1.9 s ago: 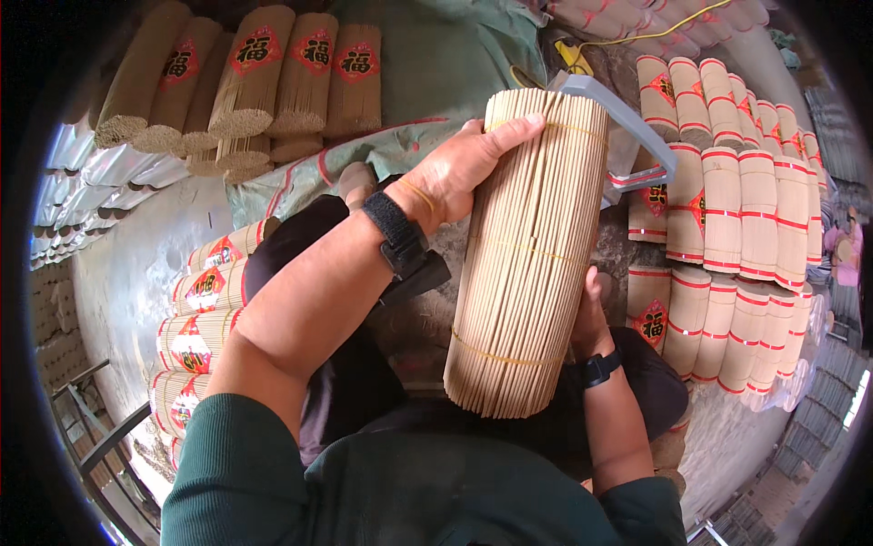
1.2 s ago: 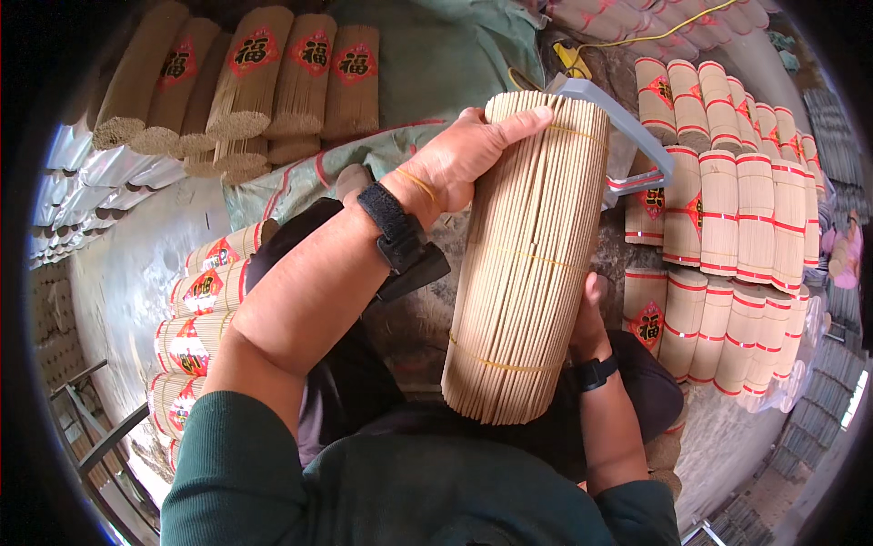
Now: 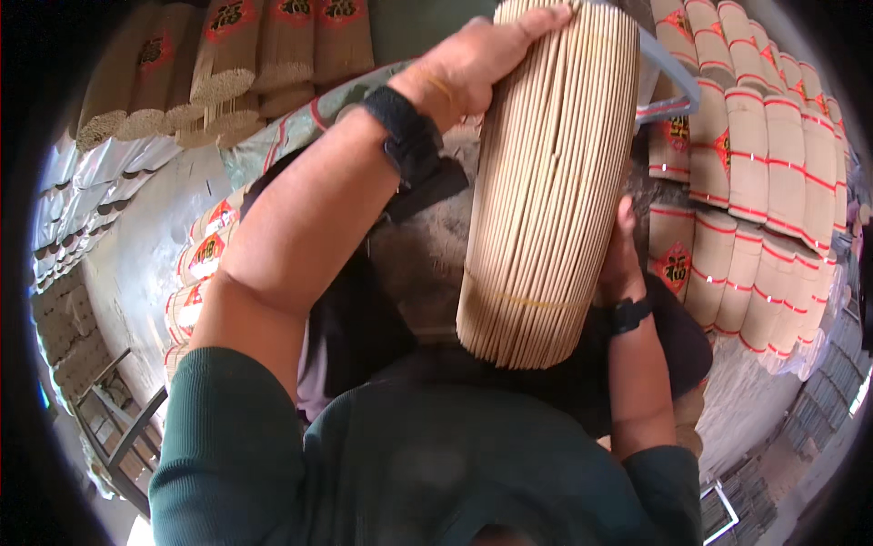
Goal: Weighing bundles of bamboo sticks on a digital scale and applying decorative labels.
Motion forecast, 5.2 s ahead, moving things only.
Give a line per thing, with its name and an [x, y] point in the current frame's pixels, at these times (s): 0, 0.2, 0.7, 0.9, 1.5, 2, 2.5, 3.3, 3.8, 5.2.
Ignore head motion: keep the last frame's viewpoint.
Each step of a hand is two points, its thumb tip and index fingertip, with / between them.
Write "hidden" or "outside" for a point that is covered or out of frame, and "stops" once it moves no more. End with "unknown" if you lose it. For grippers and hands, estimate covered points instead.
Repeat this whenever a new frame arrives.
bamboo stick bundle with red label: [548, 180] [546, 186] [543, 191] [549, 207] [545, 219] [522, 193] [527, 205] [471, 195] [505, 214] [508, 208]
left hand: [564, 20]/[549, 55] [559, 7]/[575, 48] [524, 46]/[553, 74] [530, 130]/[539, 128] [549, 204]/[543, 154] [469, 134]/[505, 123] [458, 137]/[516, 139] [447, 164]/[464, 180] [497, 180]/[499, 198] [503, 177]/[490, 183]
right hand: [624, 194]/[563, 186] [625, 192]/[564, 180] [620, 191]/[558, 177] [614, 205]/[560, 187] [617, 212]/[553, 189] [629, 228]/[591, 151] [618, 223]/[558, 171] [486, 195]/[502, 171] [512, 223]/[534, 215] [561, 204]/[534, 203]

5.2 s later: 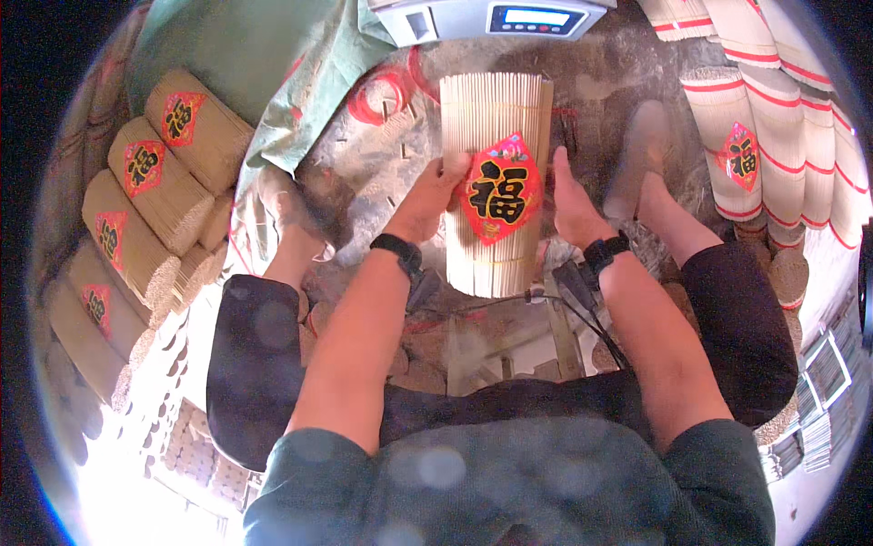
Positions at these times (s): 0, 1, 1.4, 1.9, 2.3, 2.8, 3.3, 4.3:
bamboo stick bundle with red label: [495, 184] [509, 179] [498, 181] [495, 180] [488, 191] [453, 239] outside hidden
left hand: [464, 155]/[460, 158] [460, 141]/[474, 155] [458, 143]/[471, 146] [451, 139]/[447, 149] [477, 159]/[466, 150] [433, 224]/[438, 190] unknown
right hand: [558, 149]/[527, 152] [569, 142]/[526, 154] [560, 143]/[518, 150] [562, 139]/[521, 155] [546, 145]/[503, 153] [503, 196]/[483, 171] unknown

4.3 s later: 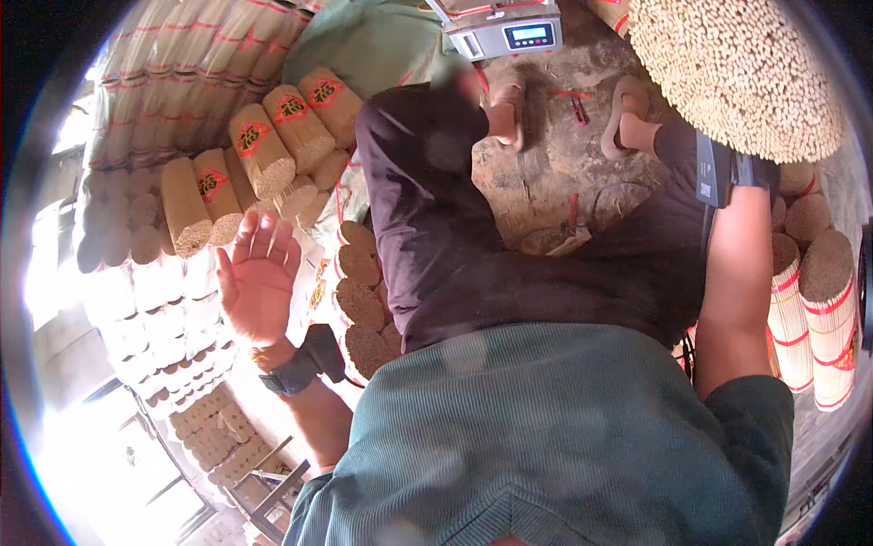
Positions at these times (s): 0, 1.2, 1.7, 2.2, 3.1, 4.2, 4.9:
bamboo stick bundle with red label: hidden hidden hidden hidden [433, 91] [480, 131] [481, 137]

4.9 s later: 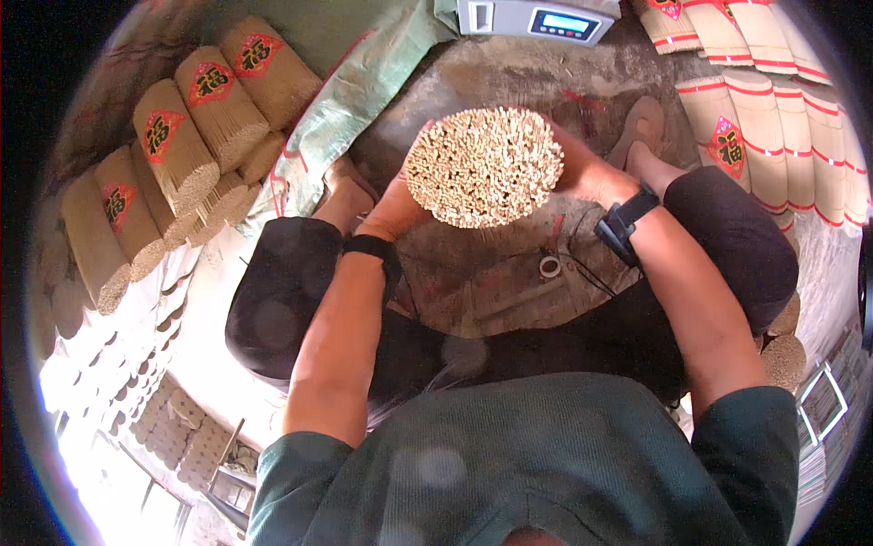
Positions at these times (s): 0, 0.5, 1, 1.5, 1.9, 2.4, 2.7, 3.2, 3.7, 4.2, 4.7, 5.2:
bamboo stick bundle with red label: [484, 169] [472, 176] [488, 138] [480, 166] [481, 157] [526, 153] [559, 140] [543, 82] [524, 47] stops
left hand: [448, 201]/[464, 167] [447, 194]/[463, 172] [419, 136]/[451, 113] [314, 182]/[431, 116] [297, 210]/[429, 94] [368, 173]/[467, 121] [481, 121]/[530, 86] [519, 20]/[525, 40] outside/[505, 11] outside/[506, 20] outside/[510, 21] outside/[509, 15]
right hand: [503, 162]/[488, 130] [499, 173]/[478, 142] [542, 102]/[494, 92] [619, 89]/[504, 81] [453, 406]/outside [682, 100]/[554, 71] [657, 111]/[573, 82] [599, 46]/[557, 44] [568, 7]/[539, 16] [566, 8]/[539, 19] [571, 12]/[541, 22] [570, 27]/[542, 43]

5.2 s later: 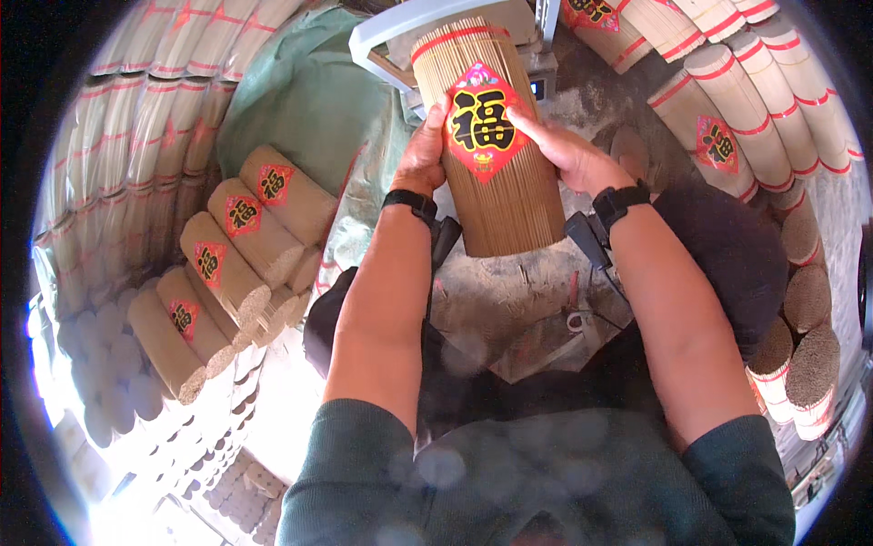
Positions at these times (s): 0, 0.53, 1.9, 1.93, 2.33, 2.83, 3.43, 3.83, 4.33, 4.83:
bamboo stick bundle with red label: [487, 139] [486, 133] [473, 75] [471, 75] [470, 67] [472, 65] [471, 64] [475, 57] [471, 64] [471, 64]
left hand: [440, 98]/[467, 103] [438, 144]/[474, 142] [443, 94]/[461, 103] [443, 92]/[460, 101] [457, 79]/[466, 83] [457, 75]/[465, 78] [459, 72]/[467, 77] [457, 103]/[466, 108] [455, 94]/[466, 95] [452, 93]/[467, 91]
right hand: [509, 110]/[500, 124] [487, 147]/[503, 120] [476, 93]/[505, 70] [473, 90]/[496, 67] [472, 76]/[480, 57] [473, 71]/[479, 62] [475, 70]/[480, 61] [492, 95]/[509, 68] [491, 79]/[502, 71] [492, 76]/[501, 72]

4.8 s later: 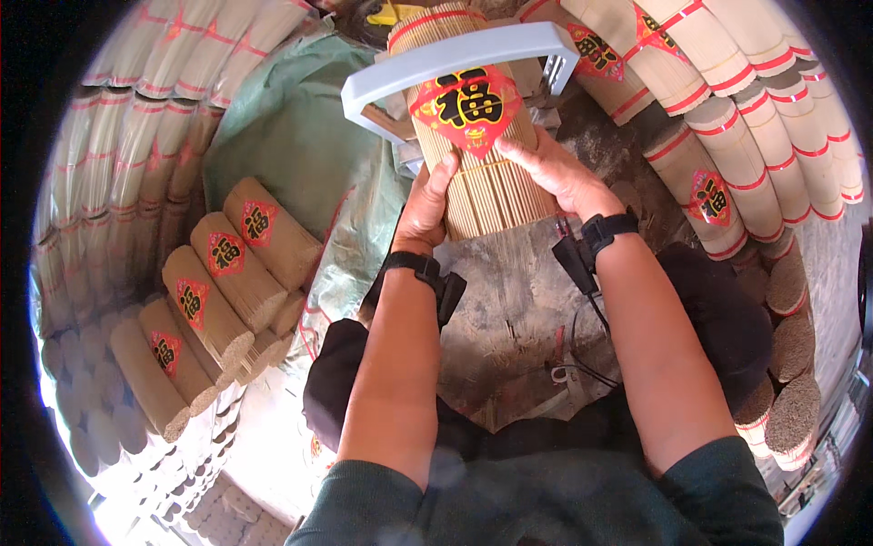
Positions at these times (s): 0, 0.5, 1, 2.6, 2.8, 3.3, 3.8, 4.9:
bamboo stick bundle with red label: [472, 119] [485, 151] [502, 310] hidden hidden hidden [601, 453] [536, 536]
left hand: [450, 154]/[464, 144] [457, 201]/[472, 183] [472, 393]/[485, 312] outside unknown
right hand: [497, 142]/[502, 126] [509, 187]/[502, 174] [544, 376]/[535, 302] unknown

